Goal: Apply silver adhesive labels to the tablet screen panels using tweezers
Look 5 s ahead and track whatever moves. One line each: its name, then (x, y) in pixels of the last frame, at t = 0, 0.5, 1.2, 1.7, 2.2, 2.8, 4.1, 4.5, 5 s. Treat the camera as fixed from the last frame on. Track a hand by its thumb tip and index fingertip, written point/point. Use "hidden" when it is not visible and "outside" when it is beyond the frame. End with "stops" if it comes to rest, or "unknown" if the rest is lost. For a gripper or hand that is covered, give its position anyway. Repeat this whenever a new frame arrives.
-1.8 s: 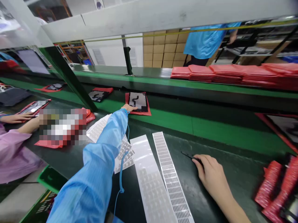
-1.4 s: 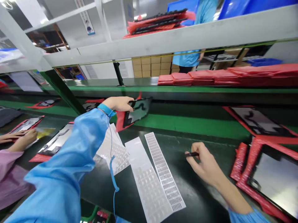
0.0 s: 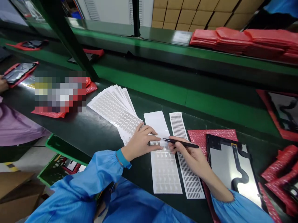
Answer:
black tweezers: (181, 143) (179, 143) (178, 144) (185, 142) (239, 152) (236, 151) (241, 151) (243, 192) (228, 191)
narrow sheet of silver labels: (186, 155) (186, 155) (186, 155) (186, 155) (186, 155) (186, 155) (186, 155) (184, 155) (182, 141)
left hand: (162, 148)/(160, 141) (162, 147)/(160, 143) (162, 146)/(160, 143) (162, 153)/(159, 142) (209, 163)/(208, 160) (206, 162)/(207, 160) (209, 169)/(215, 155) (202, 187)/(198, 165) (199, 186)/(195, 177)
right hand: (176, 142)/(169, 138) (171, 143)/(170, 140) (172, 144)/(170, 141) (187, 140)/(181, 142) (235, 149)/(246, 142) (231, 148)/(243, 143) (239, 147)/(251, 141) (227, 193)/(230, 188) (213, 190)/(215, 184)

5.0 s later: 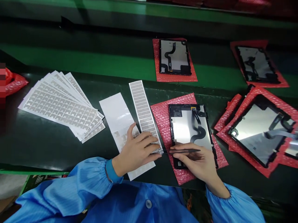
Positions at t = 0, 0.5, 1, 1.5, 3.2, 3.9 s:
black tweezers: (183, 151) (181, 151) (211, 126) (195, 120) (219, 128) hidden
tablet screen panel on red bubble wrap: (191, 136) (191, 136) (191, 136) (191, 136) (195, 137) (191, 66)
tablet screen panel on red bubble wrap: (175, 57) (175, 57) (175, 57) (175, 57) (175, 57) (118, 44)
left hand: (162, 155)/(160, 147) (161, 154)/(159, 150) (172, 148)/(165, 141) (173, 136)/(173, 131) (178, 142)/(173, 122) (104, 67)/(102, 71)
right hand: (173, 154)/(174, 148) (172, 153)/(172, 150) (196, 128)/(199, 126) (187, 119)/(189, 119) (207, 126)/(212, 126) (212, 55)/(207, 60)

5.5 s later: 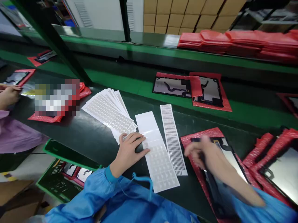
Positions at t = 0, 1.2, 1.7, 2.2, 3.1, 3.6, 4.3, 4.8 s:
black tweezers: hidden (162, 143) (160, 143) (222, 146) (218, 151) (218, 151) (228, 153) (201, 175)
left hand: (148, 148)/(145, 139) (149, 146)/(148, 143) (148, 146)/(148, 143) (184, 173)/(188, 170) (201, 173)/(204, 168) (200, 172)/(202, 166) (200, 178)/(198, 158) (175, 176)/(180, 156)
right hand: (187, 134)/(182, 157) (157, 145)/(157, 140) (154, 144)/(155, 142) (216, 145)/(225, 135) (213, 151)/(221, 138) (212, 151)/(220, 138) (223, 154)/(227, 143) (194, 176)/(194, 171)

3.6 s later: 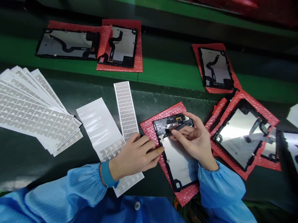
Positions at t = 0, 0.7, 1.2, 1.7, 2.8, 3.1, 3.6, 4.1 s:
black tweezers: (178, 129) (186, 130) (159, 163) (158, 161) (158, 161) (170, 154) (181, 133) (182, 135)
left hand: (160, 155)/(163, 148) (158, 164)/(158, 142) (134, 169)/(139, 146) (139, 162)/(139, 157) (142, 164)/(138, 159) (141, 166)/(138, 159) (160, 155)/(163, 148) (158, 156)/(163, 149)
right hand: (172, 130)/(181, 113) (181, 133)/(187, 118) (151, 165)/(152, 160) (150, 163)/(149, 160) (150, 163)/(149, 160) (159, 158)/(161, 154) (173, 138)/(175, 133) (173, 139)/(175, 137)

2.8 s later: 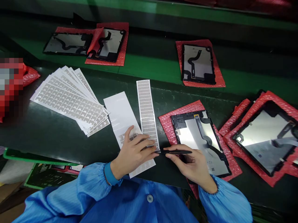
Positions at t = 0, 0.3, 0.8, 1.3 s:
black tweezers: (176, 152) (188, 146) (199, 129) (200, 130)
left hand: (159, 153)/(156, 148) (158, 155)/(156, 149) (176, 148)/(179, 142) (175, 149)/(180, 143)
right hand: (167, 153)/(166, 150) (177, 148)/(179, 145) (191, 132)/(193, 129) (190, 133)/(192, 132)

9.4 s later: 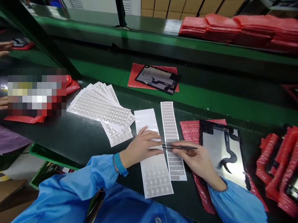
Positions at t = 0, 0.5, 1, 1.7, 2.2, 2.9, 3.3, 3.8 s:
black tweezers: (181, 147) (180, 146) (180, 147) (178, 147) (238, 141) (230, 143) (226, 142) (226, 141)
left hand: (164, 153)/(162, 146) (163, 151)/(162, 146) (163, 152)/(162, 148) (164, 152)/(163, 144) (186, 161)/(181, 148) (199, 158)/(198, 152) stops
right hand: (173, 150)/(172, 146) (173, 149)/(173, 144) (173, 150)/(172, 145) (171, 149)/(170, 145) (227, 138)/(226, 137) (221, 141)/(237, 143) (219, 141)/(234, 141) (218, 140)/(233, 140)

